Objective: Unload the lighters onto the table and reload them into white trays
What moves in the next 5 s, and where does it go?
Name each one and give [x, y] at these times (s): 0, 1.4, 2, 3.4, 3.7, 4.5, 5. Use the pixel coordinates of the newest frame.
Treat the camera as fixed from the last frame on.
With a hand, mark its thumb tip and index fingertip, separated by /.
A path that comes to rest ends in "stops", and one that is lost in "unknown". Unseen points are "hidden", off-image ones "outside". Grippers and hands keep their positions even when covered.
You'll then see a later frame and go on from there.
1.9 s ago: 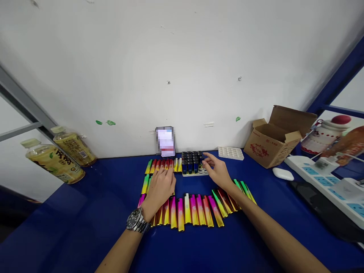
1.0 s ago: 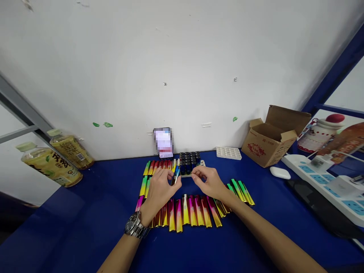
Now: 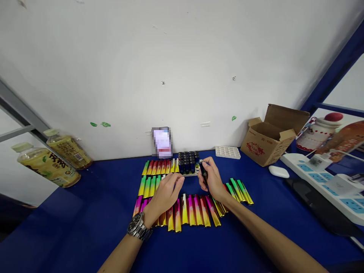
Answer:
blue and gold lighter: [204, 172] [206, 171] [199, 163] hidden hidden hidden hidden
blue and gold lighter: hidden hidden hidden [188, 177] [200, 170] [206, 169] [206, 169]
left hand: [182, 178]/[184, 181] [172, 174]/[171, 179] [168, 175]/[167, 179] [182, 177]/[184, 170] [181, 178]/[184, 175] [182, 178]/[185, 179] [179, 176]/[182, 177]
right hand: [202, 162]/[203, 166] [207, 157]/[205, 164] [202, 159]/[202, 158] [186, 181]/[195, 182] [198, 162]/[197, 176] [206, 164]/[208, 176] [207, 160]/[208, 175]

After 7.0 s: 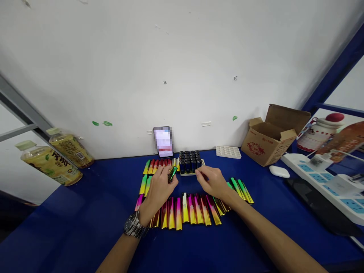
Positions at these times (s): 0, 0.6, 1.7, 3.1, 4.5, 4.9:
green and gold lighter: [172, 174] [187, 175] [207, 172] [214, 154] [203, 156] [203, 156]
green and gold lighter: [153, 184] [153, 184] [153, 184] [153, 184] [153, 184] [165, 178]
left hand: [173, 174]/[174, 168] [185, 176]/[189, 172] [180, 176]/[185, 176] [179, 176]/[183, 176] [156, 148]/[155, 151] [158, 181]/[155, 182]
right hand: [198, 171]/[198, 179] [185, 178]/[187, 184] [206, 163]/[209, 177] [215, 148]/[212, 152] [207, 160]/[205, 155] [204, 169]/[203, 168]

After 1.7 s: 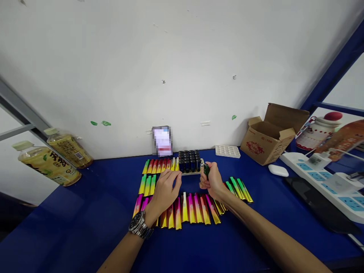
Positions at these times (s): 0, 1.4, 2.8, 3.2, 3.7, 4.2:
green and gold lighter: [206, 171] [213, 154] [202, 155] stops
green and gold lighter: [152, 184] [152, 184] [152, 184] [164, 178] [178, 170] [199, 170]
left hand: [180, 175]/[184, 175] [179, 175]/[182, 176] [155, 147]/[154, 150] [157, 181]/[154, 182] [178, 175]/[177, 174] [181, 176]/[179, 183]
right hand: [205, 162]/[208, 176] [214, 147]/[211, 152] [206, 160]/[204, 155] [203, 169]/[202, 168] [191, 173]/[192, 180] [194, 171]/[194, 172]

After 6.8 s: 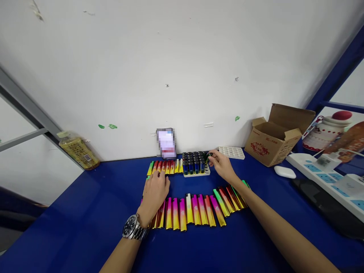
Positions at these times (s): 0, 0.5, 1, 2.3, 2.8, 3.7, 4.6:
green and gold lighter: hidden hidden [162, 180] [208, 174] [209, 173] [210, 171] [208, 161]
green and gold lighter: [147, 185] [147, 185] [147, 185] [147, 185] [147, 185] [149, 179] [170, 174]
left hand: [165, 176]/[164, 176] [162, 177]/[163, 176] [161, 181]/[160, 180] [185, 185]/[189, 181] [185, 184]/[188, 183] [152, 179]/[149, 177] [169, 175]/[172, 166]
right hand: [208, 157]/[207, 155] [208, 156]/[207, 152] [203, 163]/[200, 158] [205, 162]/[207, 181] [207, 170]/[209, 180] [209, 163]/[208, 176] [209, 160]/[206, 158]

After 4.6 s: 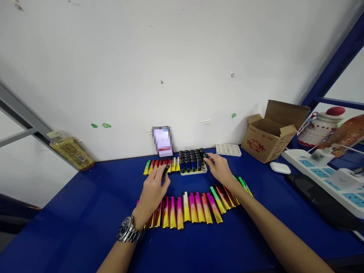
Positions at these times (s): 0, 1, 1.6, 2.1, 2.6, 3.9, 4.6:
green and gold lighter: [165, 173] [198, 171] [205, 172] [205, 171] [206, 171] [205, 161] hidden
pink and gold lighter: [139, 208] [139, 208] [139, 208] [139, 208] [139, 208] [139, 208] [152, 188]
left hand: [166, 174]/[169, 165] [178, 179]/[183, 176] [180, 182]/[185, 179] [180, 182]/[185, 179] [181, 182]/[185, 180] [152, 195]/[139, 198] [156, 184]/[150, 187]
right hand: [205, 158]/[203, 156] [191, 175]/[193, 175] [201, 160]/[204, 177] [204, 166]/[206, 176] [204, 164]/[205, 175] [207, 157]/[205, 153] [201, 165]/[196, 168]

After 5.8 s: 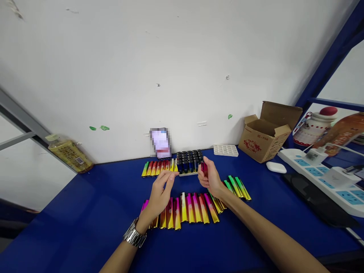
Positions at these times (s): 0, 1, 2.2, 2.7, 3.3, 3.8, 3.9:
white tray holding lighters: [190, 167] [190, 167] [190, 167] [190, 167] [190, 167] [198, 164] [198, 164]
left hand: [173, 175]/[181, 173] [174, 176]/[181, 175] [172, 175]/[179, 175] [173, 176]/[180, 176] [181, 176]/[176, 163] [193, 179]/[184, 161] [193, 176]/[183, 159]
right hand: [203, 157]/[204, 175] [200, 165]/[203, 178] [206, 160]/[203, 161] [211, 166]/[204, 167] [202, 171]/[202, 151] [210, 167]/[209, 149] [209, 166]/[209, 147]

